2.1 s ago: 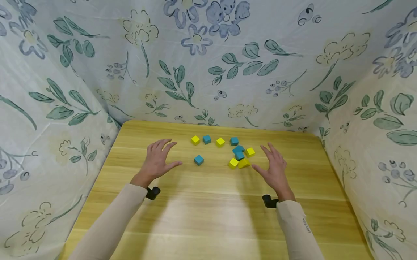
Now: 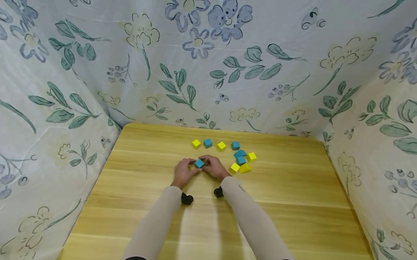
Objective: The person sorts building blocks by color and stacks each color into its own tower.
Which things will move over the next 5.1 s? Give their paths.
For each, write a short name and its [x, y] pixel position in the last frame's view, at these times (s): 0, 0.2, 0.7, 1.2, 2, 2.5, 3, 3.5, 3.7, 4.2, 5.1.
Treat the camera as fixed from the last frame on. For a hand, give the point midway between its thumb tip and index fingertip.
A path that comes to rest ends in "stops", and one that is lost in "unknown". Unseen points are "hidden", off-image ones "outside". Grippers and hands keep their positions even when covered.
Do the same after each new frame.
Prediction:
blue cube: [199, 164] [199, 164] [196, 165] [187, 167] stops
blue cube: [242, 160] [242, 160] [242, 160] [242, 160] [242, 160] [242, 160] [242, 160] [242, 160] [242, 160] [242, 160] [224, 158]
left hand: [201, 166] [201, 166] [198, 166] [189, 168] stops
right hand: [203, 163] [203, 164] [201, 165] [191, 169] [198, 167] [243, 154] [246, 160] [246, 161] [247, 162] [247, 161] [228, 159]

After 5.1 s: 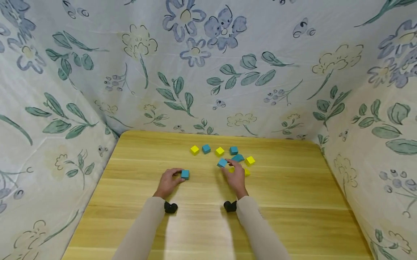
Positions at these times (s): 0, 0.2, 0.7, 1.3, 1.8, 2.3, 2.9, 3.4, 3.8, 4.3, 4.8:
blue cube: [222, 163] [210, 166] [196, 173] [193, 175] stops
right hand: [226, 164] [214, 167] [200, 173] [196, 175] [196, 175] [199, 175] [228, 152] [239, 149] [238, 151] stops

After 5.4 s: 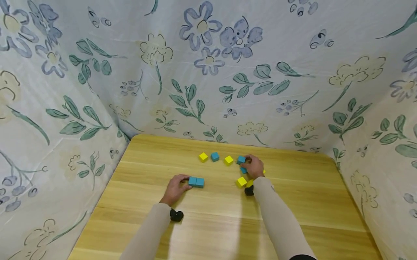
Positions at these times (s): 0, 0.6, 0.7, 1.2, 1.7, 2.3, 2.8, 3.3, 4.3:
blue cube: [241, 160] [241, 157] [240, 157] [234, 160] [223, 165] [206, 171] [196, 175] [194, 179] [193, 179]
right hand: [246, 161] [246, 158] [245, 158] [239, 160] [227, 165] [210, 172] [199, 176] [197, 179] [196, 181]

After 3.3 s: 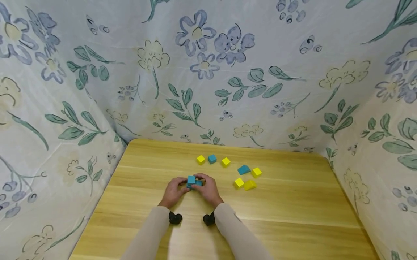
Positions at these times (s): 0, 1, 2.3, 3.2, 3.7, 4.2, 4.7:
blue cube: [212, 159] [212, 159] [212, 159] [212, 159] [213, 162] [212, 165] [210, 169]
right hand: [195, 181] [194, 182] [218, 160] [214, 158] [215, 160] [215, 165] [213, 170]

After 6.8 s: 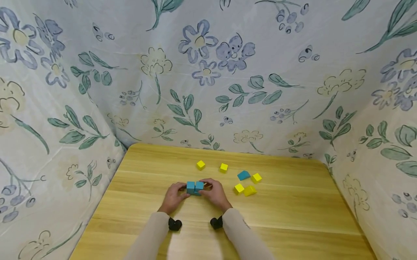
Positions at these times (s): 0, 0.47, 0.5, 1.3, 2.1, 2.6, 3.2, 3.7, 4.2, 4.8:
right hand: [202, 187] [200, 187] [200, 187] [201, 186] [225, 180] [252, 170] [255, 171] [252, 175] stops

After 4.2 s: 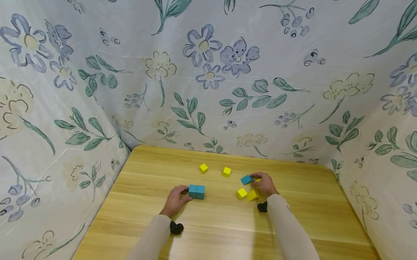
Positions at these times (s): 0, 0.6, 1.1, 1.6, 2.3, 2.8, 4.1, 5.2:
blue triangular block: [247, 180] [247, 180] [245, 179] [245, 180] [245, 176] [241, 173] [216, 182] [199, 186]
right hand: [255, 181] [254, 180] [250, 180] [251, 181] [251, 177] [248, 174] [221, 183] [203, 186]

